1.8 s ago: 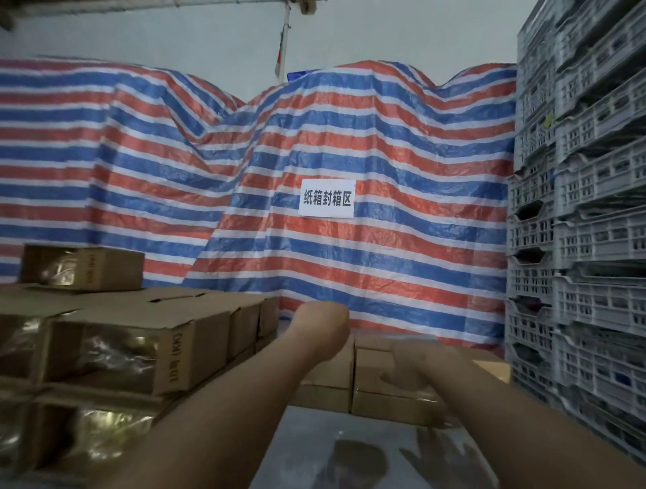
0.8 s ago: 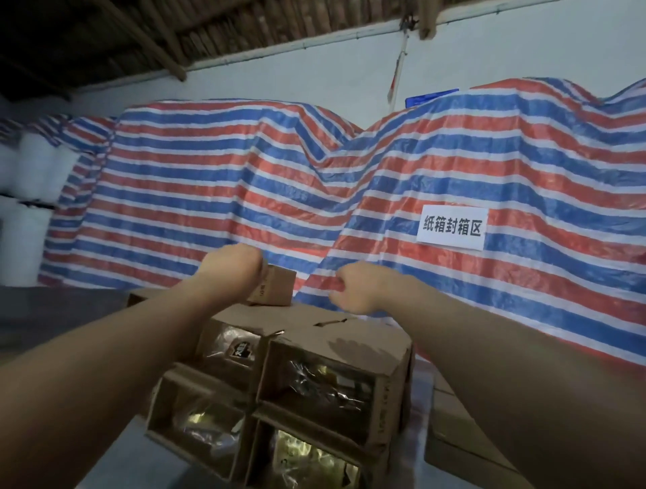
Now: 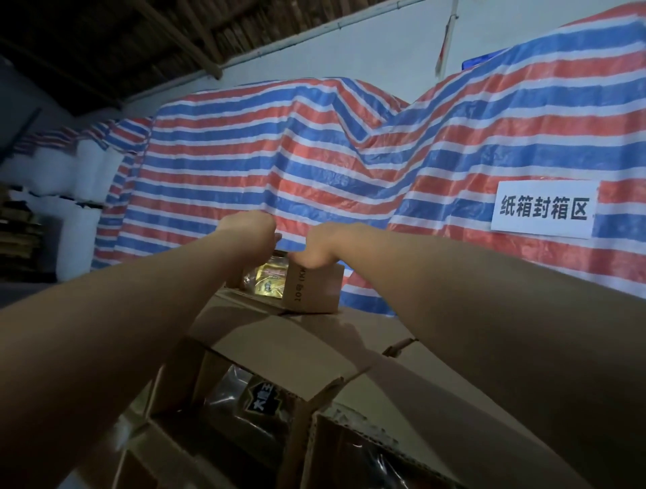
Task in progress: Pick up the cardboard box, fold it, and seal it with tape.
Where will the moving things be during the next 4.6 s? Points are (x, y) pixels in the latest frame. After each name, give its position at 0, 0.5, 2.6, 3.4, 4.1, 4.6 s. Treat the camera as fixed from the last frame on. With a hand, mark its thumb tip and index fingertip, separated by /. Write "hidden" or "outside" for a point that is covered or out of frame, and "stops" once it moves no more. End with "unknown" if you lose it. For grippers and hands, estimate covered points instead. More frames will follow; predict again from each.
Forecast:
left hand: (276, 235)/(264, 243) (255, 250)/(259, 244) unknown
right hand: (288, 252)/(309, 254) (309, 261)/(315, 262) unknown

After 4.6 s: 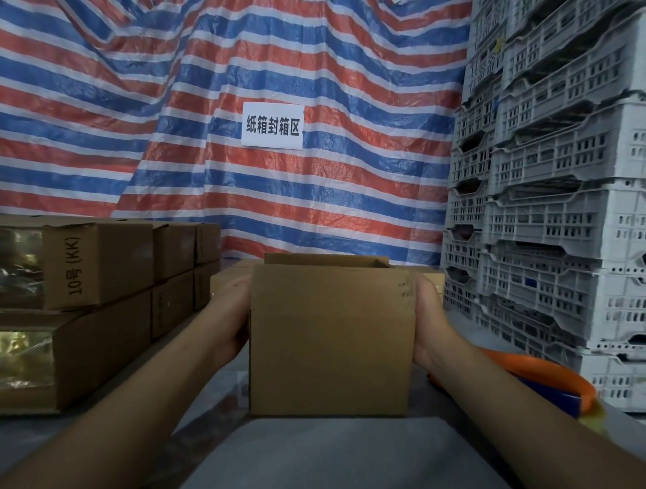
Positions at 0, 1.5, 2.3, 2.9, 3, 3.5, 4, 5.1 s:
brown cardboard box: (331, 338) (327, 343) (328, 345) (326, 349) (327, 350) (326, 349) (326, 357) (328, 359)
orange and blue tape dispenser: (535, 383) (535, 383) (535, 383) (535, 383) (535, 383) (535, 383) (535, 383) (487, 380)
left hand: (280, 275)/(287, 283) (284, 280)/(289, 285) (273, 277)/(281, 271) (274, 278)/(280, 290) (274, 279)/(280, 290) (380, 285)/(362, 267) (376, 331)/(361, 282) (378, 342)/(358, 296)
right hand: (387, 271)/(379, 290) (395, 248)/(356, 301) (370, 285)/(356, 295) (378, 271)/(364, 281) (375, 274)/(363, 287) (375, 274)/(362, 287) (367, 247)/(349, 254) (465, 354)/(511, 380)

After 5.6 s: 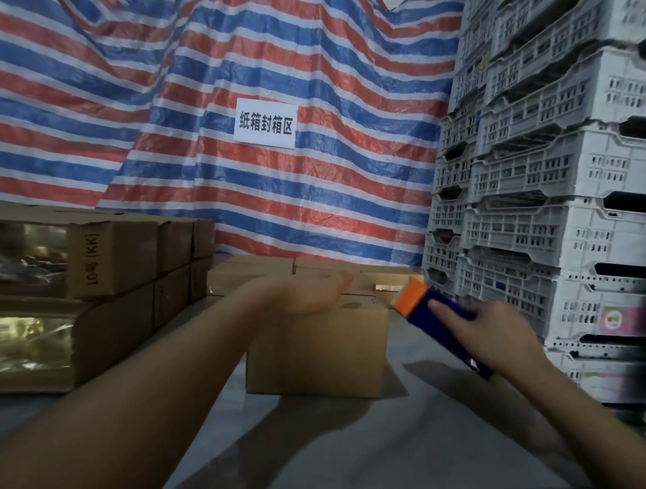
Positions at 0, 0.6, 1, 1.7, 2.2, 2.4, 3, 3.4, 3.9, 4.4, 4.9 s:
brown cardboard box: (318, 345) (321, 344) (322, 346) (328, 344) (328, 344) (328, 344) (328, 344) (326, 344) (326, 348) (331, 347) (331, 345)
orange and blue tape dispenser: (449, 328) (360, 252) (358, 255) (360, 259) (351, 262) (348, 264) (348, 263) (350, 264) (348, 264) (426, 269) (435, 286)
left hand: (351, 271)/(349, 287) (277, 219)/(310, 249) (299, 241)/(306, 242) (249, 247)/(252, 248) (241, 293)/(243, 300) (243, 297)/(245, 305) (262, 306)/(261, 323) (252, 266)/(257, 261) (304, 298)/(285, 273) (306, 301)/(285, 277) (361, 308)/(326, 294)
right hand: (429, 300)/(463, 340) (340, 208)/(347, 242) (334, 209)/(342, 244) (327, 219)/(341, 247) (310, 231)/(329, 253) (307, 232)/(327, 254) (306, 231)/(322, 252) (308, 234)/(325, 256) (306, 234)/(321, 252) (378, 244)/(394, 265) (388, 254)/(403, 275)

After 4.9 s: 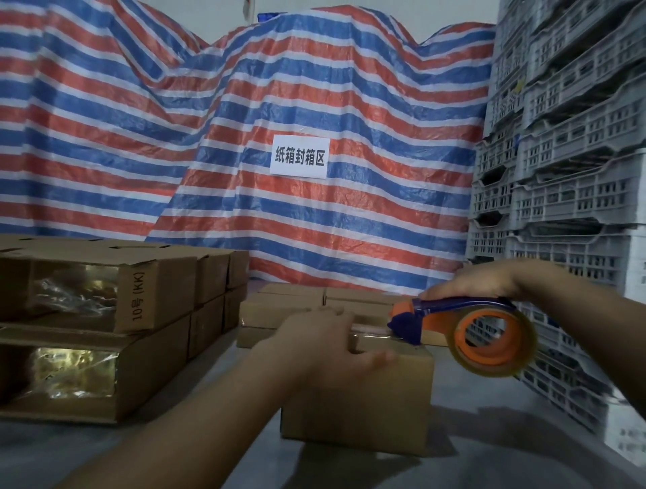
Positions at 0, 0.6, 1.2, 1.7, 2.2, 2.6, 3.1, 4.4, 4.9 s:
brown cardboard box: (358, 390) (359, 391) (360, 391) (360, 388) (357, 388) (359, 387) (355, 387) (359, 384) (470, 260)
orange and blue tape dispenser: (471, 331) (506, 355) (500, 365) (507, 361) (505, 394) (510, 421) (518, 413) stops
left hand: (390, 352)/(353, 332) (392, 358)/(372, 327) (439, 377)/(425, 335) (443, 374)/(438, 333) (441, 372)/(430, 336) (444, 376)/(431, 329) (436, 381)/(423, 330) (326, 372)/(307, 345) (450, 256)/(409, 231)
right hand: (419, 292)/(436, 314) (456, 308)/(474, 339) (466, 317)/(475, 347) (451, 339)/(477, 344) (472, 370)/(525, 379) (468, 361)/(485, 378) (422, 307)/(394, 312) (388, 406)/(400, 355) (495, 260)/(500, 263)

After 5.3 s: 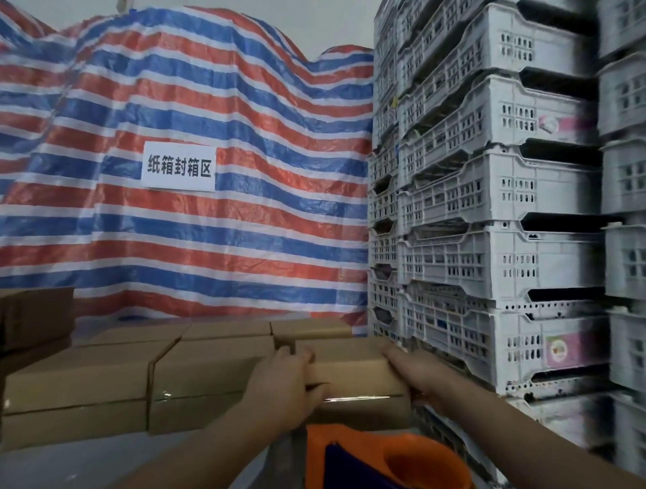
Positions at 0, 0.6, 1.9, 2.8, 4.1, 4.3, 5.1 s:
brown cardboard box: (353, 381) (323, 370) (294, 388) stops
brown cardboard box: outside outside outside outside outside outside (118, 217)
left hand: (334, 382)/(316, 347) (311, 367)/(291, 340) outside outside outside outside unknown
right hand: (381, 342)/(390, 359) (356, 333)/(357, 353) outside/(25, 183) outside outside outside outside/(59, 35)

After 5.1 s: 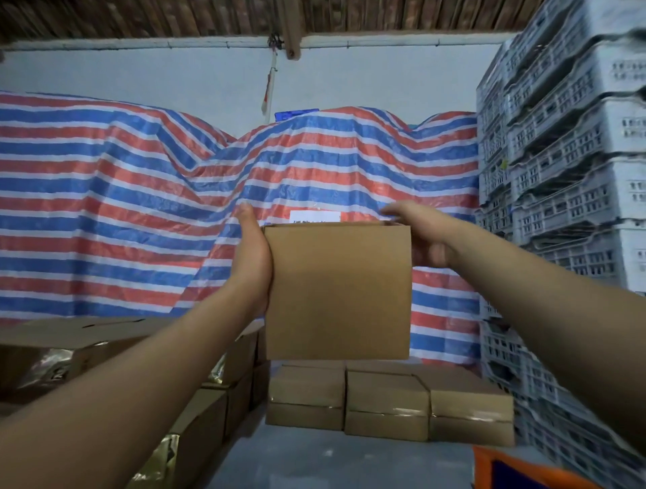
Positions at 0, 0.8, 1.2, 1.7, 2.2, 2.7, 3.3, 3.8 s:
brown cardboard box: (338, 290) (382, 429) (380, 442) stops
left hand: (246, 201)/(282, 225) (311, 338)/(333, 360) (308, 365)/(343, 382) (327, 379)/(346, 391) (326, 377)/(346, 391) (331, 382)/(344, 392) (336, 402)/(345, 388) (337, 395)/(346, 382)
right hand: (376, 215)/(374, 233) (442, 350)/(403, 365) (444, 374)/(407, 392) (437, 372)/(403, 393) (411, 373)/(404, 377) (407, 383)/(401, 371) (410, 385)/(402, 371) (426, 385)/(415, 401)

